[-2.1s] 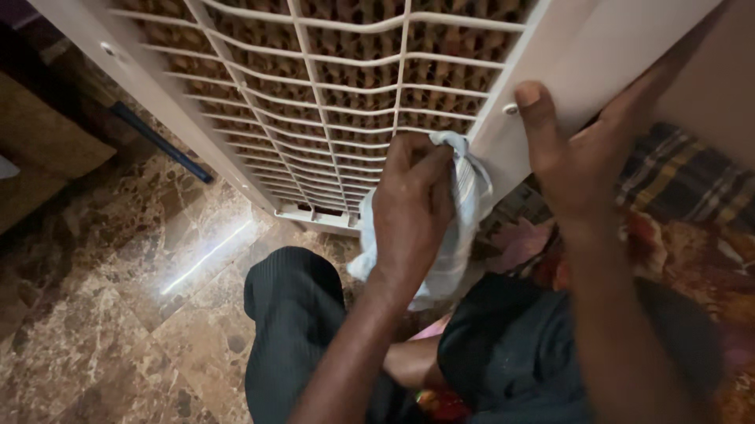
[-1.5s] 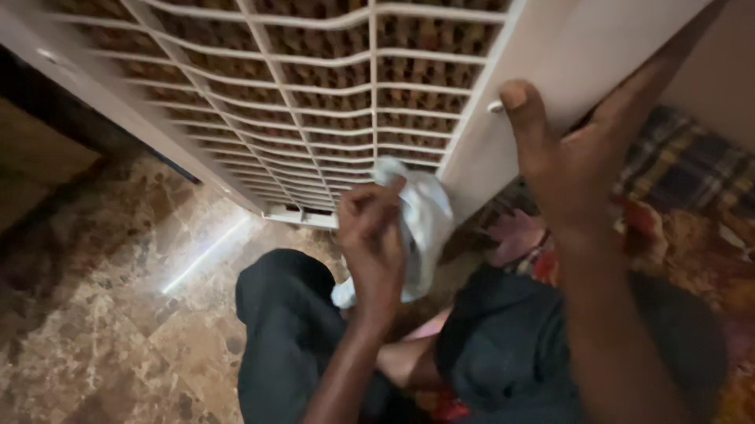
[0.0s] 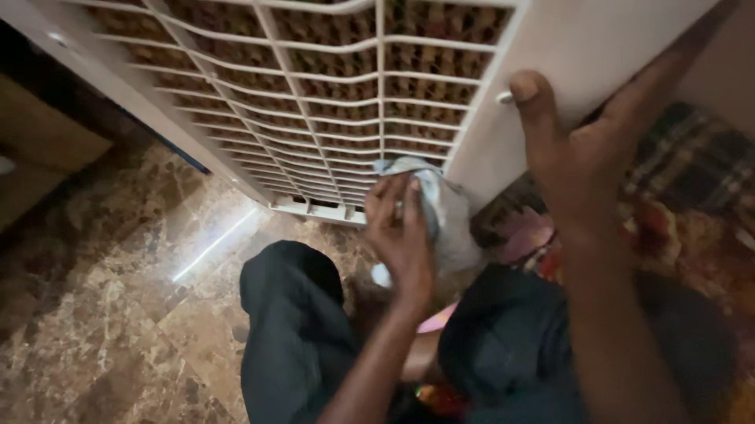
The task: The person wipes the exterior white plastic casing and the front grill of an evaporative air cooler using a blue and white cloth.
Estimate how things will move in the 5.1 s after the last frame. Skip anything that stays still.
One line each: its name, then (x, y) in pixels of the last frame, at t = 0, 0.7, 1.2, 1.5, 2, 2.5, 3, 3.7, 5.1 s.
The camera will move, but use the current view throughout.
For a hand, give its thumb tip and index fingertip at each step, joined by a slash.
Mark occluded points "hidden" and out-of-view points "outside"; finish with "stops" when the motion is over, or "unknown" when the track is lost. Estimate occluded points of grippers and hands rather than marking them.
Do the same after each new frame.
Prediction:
blue and white cloth: (439, 218) (445, 226) (438, 232) (452, 227) (449, 228) (451, 227) (434, 231) (423, 237) (442, 244)
left hand: (414, 185)/(408, 171) (432, 195)/(435, 168) (408, 208)/(403, 187) (428, 196)/(422, 180) (426, 197)/(406, 179) (434, 194)/(412, 175) (423, 205)/(426, 181) (398, 210)/(396, 196) (426, 205)/(425, 185)
right hand: (528, 120)/(668, 53) (525, 127)/(663, 64) (522, 120)/(658, 54) (512, 122)/(657, 58) (504, 123)/(645, 55) (507, 121)/(648, 57) (515, 123)/(650, 59) (520, 123)/(653, 61) (526, 126)/(657, 67)

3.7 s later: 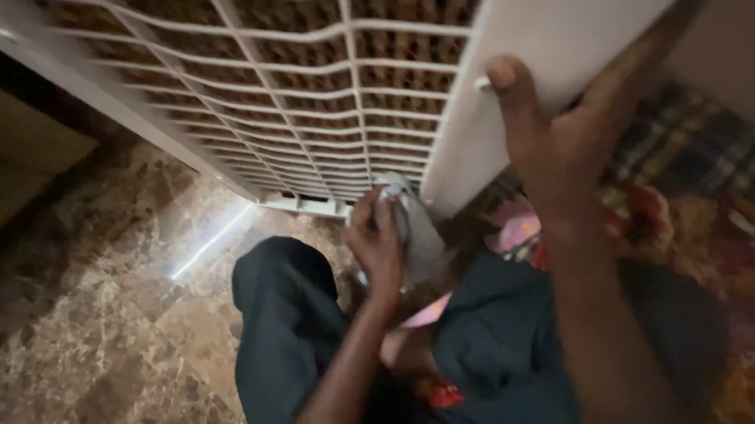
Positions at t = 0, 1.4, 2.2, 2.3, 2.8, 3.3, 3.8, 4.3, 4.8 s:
blue and white cloth: (413, 230) (433, 237) (427, 227) (432, 230) (416, 240) (420, 248) (433, 233) (425, 243) (416, 240)
left hand: (387, 203)/(384, 189) (414, 197)/(413, 177) (404, 206)/(398, 186) (411, 203)/(404, 182) (406, 210)/(410, 186) (394, 226)/(400, 205) (413, 209)/(412, 190) (409, 215)/(408, 194) (390, 222)/(386, 202)
right hand: (509, 111)/(646, 42) (515, 113)/(649, 48) (516, 114)/(649, 47) (517, 113)/(651, 48) (521, 115)/(651, 47) stops

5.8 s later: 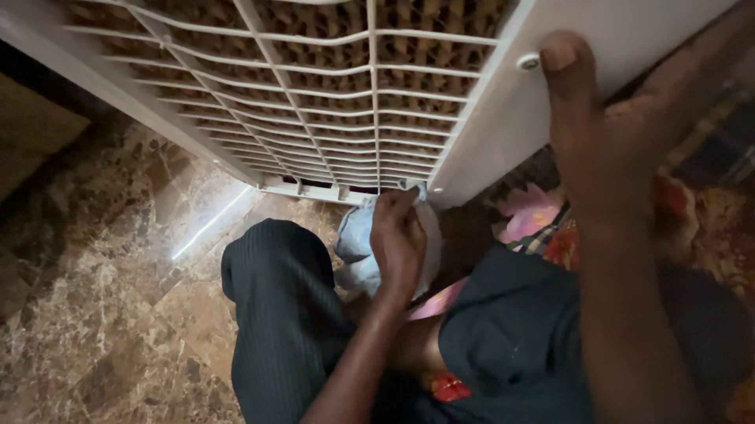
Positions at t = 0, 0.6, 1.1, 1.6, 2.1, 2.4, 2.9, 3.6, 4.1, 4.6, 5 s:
blue and white cloth: (368, 236) (412, 229) (438, 228) (376, 227) (414, 236) (431, 231) (430, 225) (430, 225) (373, 230) (409, 239) (388, 219)
left hand: (410, 209)/(416, 190) (396, 224)/(394, 209) (426, 206)/(422, 190) (415, 210)/(415, 190) (402, 228)/(404, 213) (413, 216)/(410, 201) (416, 210)/(419, 195) (412, 211)/(416, 198) (414, 213)/(420, 201) (370, 220)/(367, 208) (356, 210)/(341, 196)
right hand: (558, 103)/(709, 28) (554, 106)/(695, 22) (571, 99)/(684, 20) (570, 100)/(695, 8) (567, 103)/(690, 26) (568, 106)/(687, 26) (579, 102)/(679, 28) (569, 94)/(683, 16) (569, 98)/(674, 20) (566, 97)/(685, 20) (560, 100)/(670, 25)

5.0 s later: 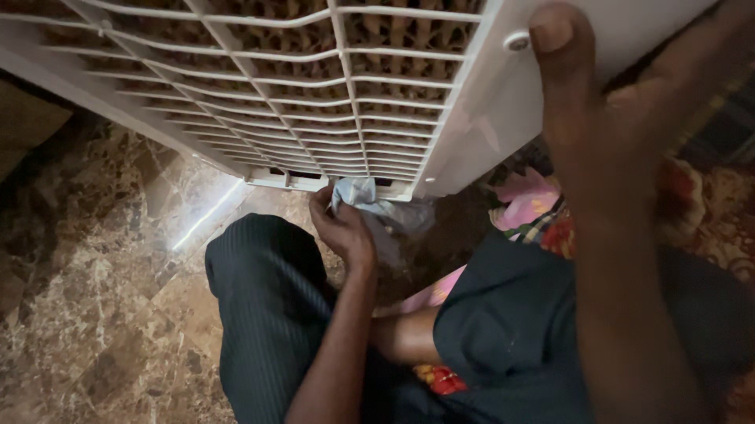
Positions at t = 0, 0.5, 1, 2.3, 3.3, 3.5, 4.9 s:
blue and white cloth: (377, 210) (386, 221) (392, 215) (393, 211) (378, 208) (378, 211) (356, 222)
left hand: (343, 202)/(328, 187) (343, 189)/(330, 192) (370, 192)/(363, 178) (363, 186)/(357, 174) (359, 197)/(363, 181) (366, 204)/(369, 189) (294, 163)/(286, 155)
right hand: (549, 78)/outside (556, 77)/outside (562, 66)/outside (554, 69)/outside (555, 66)/outside (559, 64)/outside (381, 195)/(388, 175)

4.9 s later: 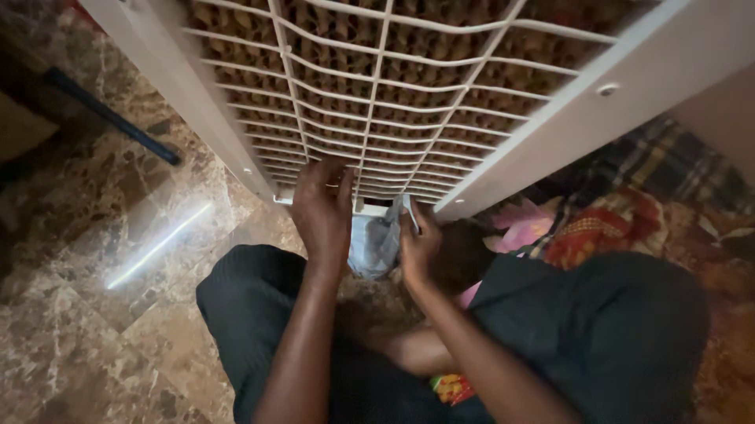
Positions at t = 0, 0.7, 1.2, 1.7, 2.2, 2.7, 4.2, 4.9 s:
blue and white cloth: (380, 238) (384, 238) (388, 233) (387, 234) (390, 235) (394, 250) (395, 254) (409, 248)
left hand: (351, 169)/(343, 163) (355, 166)/(346, 162) (353, 166)/(345, 161) (354, 167)/(347, 161) (355, 167)/(347, 163) (342, 169)/(339, 160) (318, 186)/(322, 175) (320, 184)/(322, 172)
right hand: (405, 213)/(411, 196) (409, 213)/(411, 195) (421, 207)/(426, 190) (414, 203)/(418, 185) (415, 204)/(418, 187) (413, 211)/(409, 194) (398, 220)/(402, 211) (422, 213)/(405, 194)

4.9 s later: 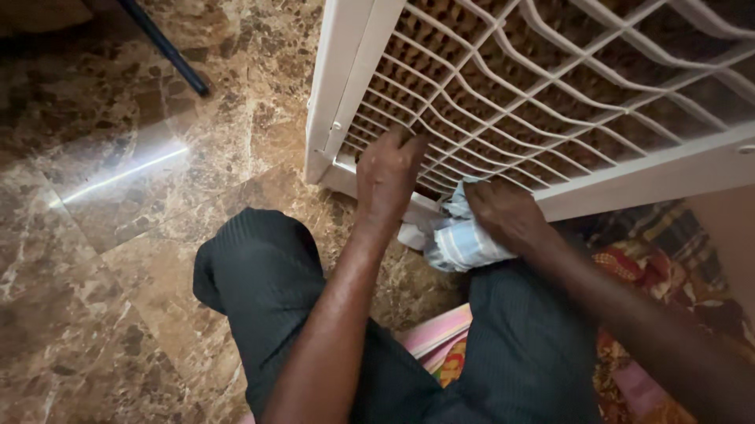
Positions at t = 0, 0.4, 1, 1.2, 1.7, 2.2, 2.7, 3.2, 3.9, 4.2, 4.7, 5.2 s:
blue and white cloth: (458, 236) (452, 234) (457, 238) (447, 228) (437, 215) (436, 214) (448, 213) (449, 219) (442, 213) (443, 216) (451, 213) (460, 228)
left hand: (415, 152)/(422, 141) (413, 154)/(424, 139) (413, 150)/(423, 139) (417, 148)/(423, 139) (431, 144)/(433, 137) stops
right hand: (480, 207)/(469, 186) (474, 202)/(470, 189) (486, 206)/(489, 195) (495, 203)/(497, 198) (481, 187)/(477, 185) (476, 189)/(473, 184) (501, 188)/(499, 182) (502, 188)/(504, 180) (476, 185)/(493, 174) (491, 184)/(496, 176) (490, 188)/(498, 177) (498, 196)/(490, 176)

